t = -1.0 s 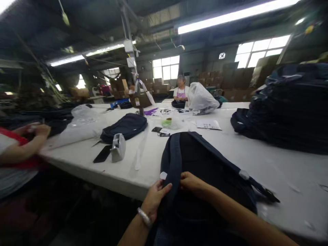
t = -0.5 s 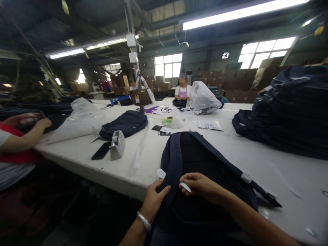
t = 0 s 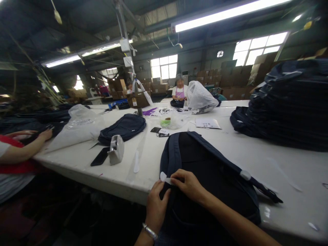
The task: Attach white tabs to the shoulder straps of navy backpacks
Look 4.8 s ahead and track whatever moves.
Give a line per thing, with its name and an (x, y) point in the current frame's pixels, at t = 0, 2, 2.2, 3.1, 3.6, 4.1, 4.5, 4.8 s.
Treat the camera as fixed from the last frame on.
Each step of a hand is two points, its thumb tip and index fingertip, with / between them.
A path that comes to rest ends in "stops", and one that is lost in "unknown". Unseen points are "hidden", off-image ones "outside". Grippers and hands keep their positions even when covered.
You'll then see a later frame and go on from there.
white strap tab: (166, 179) (167, 180) (165, 179) (167, 179) (169, 178) (171, 177) (174, 180) (172, 181)
left hand: (169, 189)/(169, 181) (165, 176)/(166, 178) (161, 174)/(164, 178) (167, 184)/(169, 180) (169, 184)/(168, 177) (171, 183)/(169, 175) (170, 179)/(179, 173) (177, 177)/(178, 170)

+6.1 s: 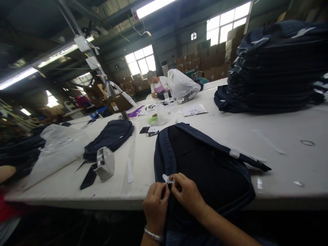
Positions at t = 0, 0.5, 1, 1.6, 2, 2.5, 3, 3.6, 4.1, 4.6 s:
navy backpack with black back panel: (200, 168) (200, 168) (200, 168) (200, 168) (200, 168) (200, 168) (192, 171) (184, 169) (187, 169) (189, 171)
left hand: (167, 187)/(168, 187) (164, 176)/(166, 180) (171, 182)/(168, 173) (166, 175)/(171, 175) (170, 178)/(172, 175) (171, 176)/(172, 177) (182, 220)/(186, 200) (202, 197)/(208, 178) (204, 185)/(201, 174) (225, 173)/(220, 164)
right hand: (175, 185)/(170, 183) (174, 185)/(174, 181) (172, 184)/(174, 182) (173, 180)/(172, 182) (172, 176)/(174, 180) (173, 176)/(173, 182) (232, 195)/(228, 175) (234, 203)/(241, 182) (228, 183)/(248, 163) (235, 180)/(241, 166)

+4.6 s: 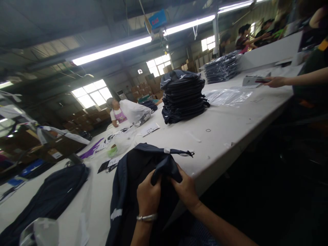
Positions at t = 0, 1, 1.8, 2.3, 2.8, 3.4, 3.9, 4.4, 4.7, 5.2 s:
navy backpack with black back panel: (143, 188) (146, 187) (152, 186) (147, 176) stops
left hand: (160, 174)/(159, 169) (172, 194)/(174, 175) (157, 230)/(157, 214) outside/(114, 243) (122, 223)/(110, 221) (116, 221)/(112, 209) (120, 215)/(114, 208) (119, 228)/(111, 218) (117, 222)/(115, 213) (124, 217)/(112, 212)
right hand: (168, 176)/(172, 163) (183, 166)/(184, 179) (170, 213)/(158, 195) (149, 209)/(140, 200) (146, 187)/(146, 184) (149, 188)/(147, 184) (149, 183)/(150, 181) (149, 187)/(148, 183) (150, 187)/(149, 183) (150, 193)/(146, 189)

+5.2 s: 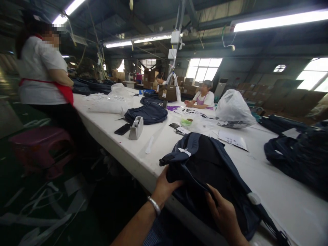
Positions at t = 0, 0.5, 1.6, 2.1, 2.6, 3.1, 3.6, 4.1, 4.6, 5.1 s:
navy backpack with black back panel: (212, 179) (210, 177) (205, 175) (206, 173) (204, 174) (205, 175) (205, 175) (204, 176) (204, 181) (207, 176)
left hand: (183, 180)/(176, 163) (171, 175)/(174, 171) (169, 173)/(170, 167) (174, 174)/(170, 168) (165, 169)/(163, 167) (166, 172)/(163, 163) (156, 175)/(159, 168) (162, 194)/(168, 180) (164, 194)/(173, 187) (155, 179)/(157, 171)
right hand: (207, 194)/(205, 185) (197, 199)/(194, 184) (181, 179)/(181, 169) (182, 181)/(181, 171) (176, 189)/(169, 177) (180, 202)/(173, 188) (181, 201)/(180, 184) (200, 224)/(195, 207) outside/(224, 227) (186, 208)/(189, 189)

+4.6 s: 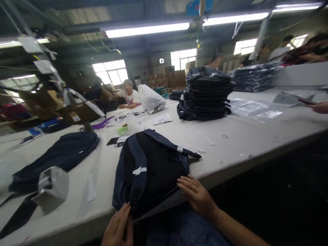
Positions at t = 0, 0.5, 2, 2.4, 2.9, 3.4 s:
left hand: (129, 219)/(130, 205) (110, 219)/(109, 208) (117, 208)/(110, 195) (122, 198)/(111, 190) (117, 209)/(117, 194) (116, 208)/(119, 205)
right hand: (184, 192)/(175, 185) (151, 204)/(144, 189) (150, 194)/(142, 189) (149, 194)/(142, 189) (153, 197)/(145, 196) (148, 200)/(141, 196)

